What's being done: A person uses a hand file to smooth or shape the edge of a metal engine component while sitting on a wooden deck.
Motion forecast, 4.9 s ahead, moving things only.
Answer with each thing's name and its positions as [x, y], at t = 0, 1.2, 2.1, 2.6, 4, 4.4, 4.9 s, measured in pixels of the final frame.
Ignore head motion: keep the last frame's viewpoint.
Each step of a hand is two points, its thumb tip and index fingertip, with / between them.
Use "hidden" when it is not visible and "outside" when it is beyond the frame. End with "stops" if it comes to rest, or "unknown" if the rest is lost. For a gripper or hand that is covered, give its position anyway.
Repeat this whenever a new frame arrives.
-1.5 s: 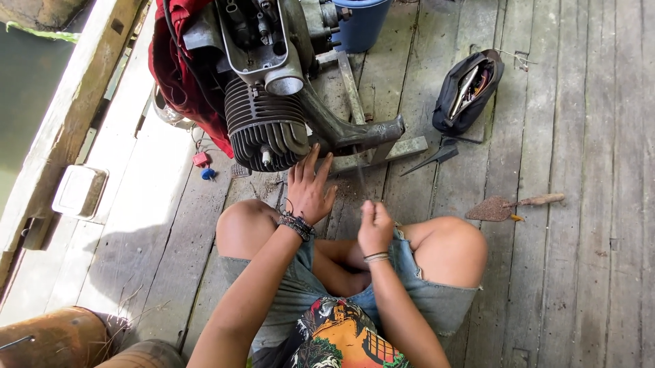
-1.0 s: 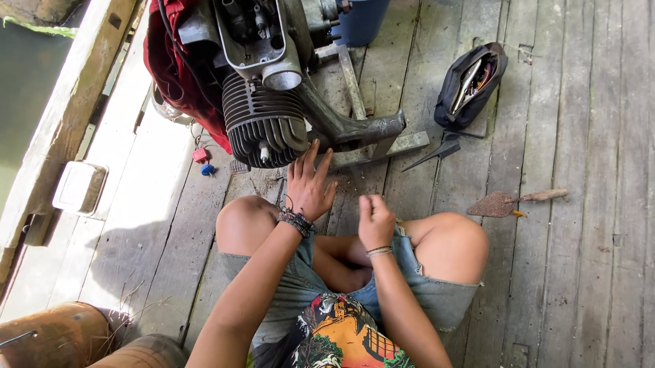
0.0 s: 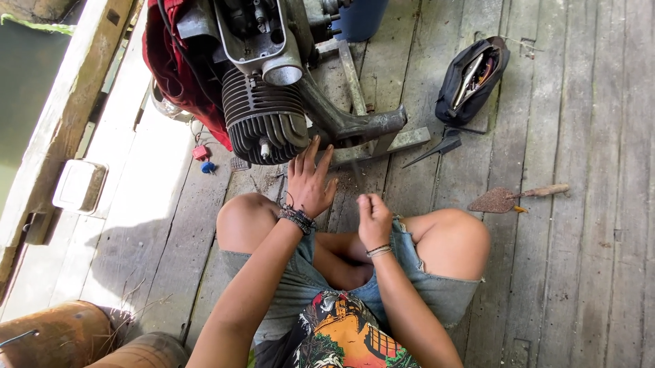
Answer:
thin metal hand file: [358, 178] [354, 169] [359, 161] [358, 169] [361, 179] stops
right hand: [363, 197]/[357, 201] [363, 192]/[351, 201] [370, 165]/[365, 179] [372, 181]/[365, 197] [375, 197]/[364, 209] stops

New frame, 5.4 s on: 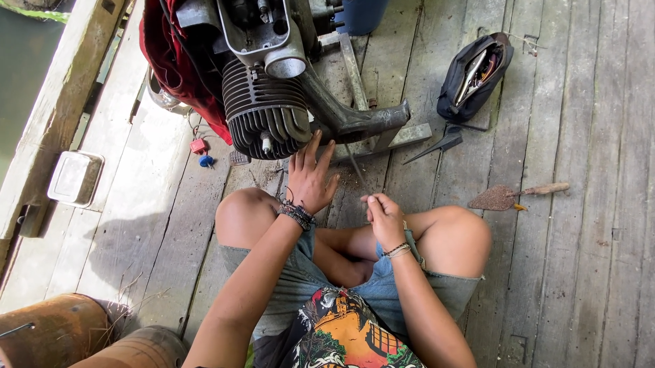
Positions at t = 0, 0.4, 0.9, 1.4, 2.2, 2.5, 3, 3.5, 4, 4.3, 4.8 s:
thin metal hand file: [358, 172] [367, 172] [367, 170] [367, 171] [378, 153] [375, 150] [360, 153] [359, 151] [357, 151] [370, 155] [372, 158]
right hand: [371, 198]/[362, 201] [376, 198]/[368, 197] [377, 198]/[371, 197] [378, 199]/[373, 198] [389, 163]/[384, 162] [383, 158]/[379, 159] [366, 162]/[360, 164] [366, 158]/[361, 159] [366, 157]/[360, 159] [388, 167]/[383, 170] [395, 175]/[388, 173]

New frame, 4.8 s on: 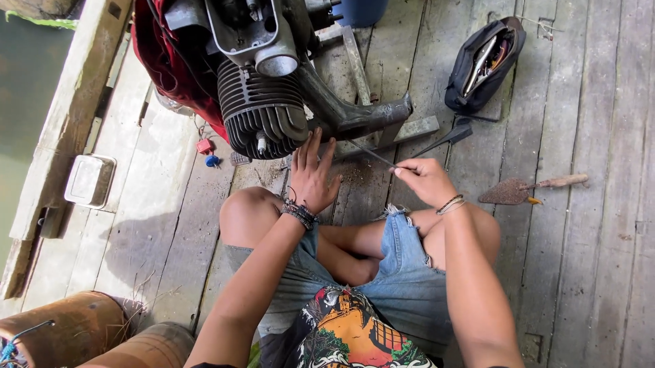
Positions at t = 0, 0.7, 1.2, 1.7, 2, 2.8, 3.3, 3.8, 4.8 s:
thin metal hand file: [376, 156] [381, 147] [382, 152] [380, 156] [363, 166] [350, 164] [353, 159] [354, 159] [351, 175]
right hand: [399, 173]/[393, 171] [395, 156]/[390, 154] [403, 166]/[399, 166] [396, 173]/[392, 172] [377, 188]/[371, 190] [356, 180]/[347, 184] [358, 170]/[351, 174] [358, 175]/[351, 179] [353, 198]/[343, 206]

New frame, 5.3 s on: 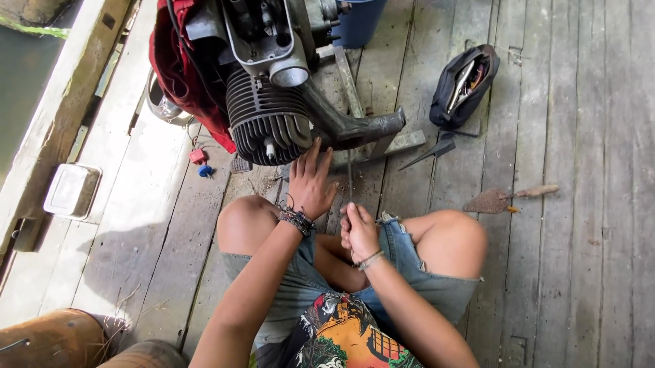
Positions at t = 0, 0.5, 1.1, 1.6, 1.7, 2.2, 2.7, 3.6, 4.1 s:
thin metal hand file: [350, 182] [360, 177] [368, 177] [370, 166] [362, 166] [359, 161] [360, 158] [385, 157] [374, 157]
right hand: [353, 203]/[343, 210] [374, 204]/[367, 202] [385, 202]/[377, 187] [377, 178]/[370, 165] [370, 177]/[362, 165] [366, 170]/[358, 160] [366, 166]/[359, 156] [411, 172]/[398, 161] [393, 171]/[381, 160]

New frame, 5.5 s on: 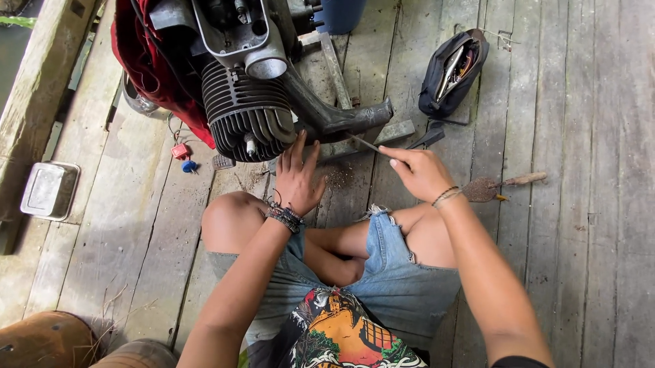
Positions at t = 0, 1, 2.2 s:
thin metal hand file: [370, 146] [350, 153] [350, 152]
right hand: [399, 163]/[384, 148] [362, 165]/[352, 151] [361, 165]/[349, 150]

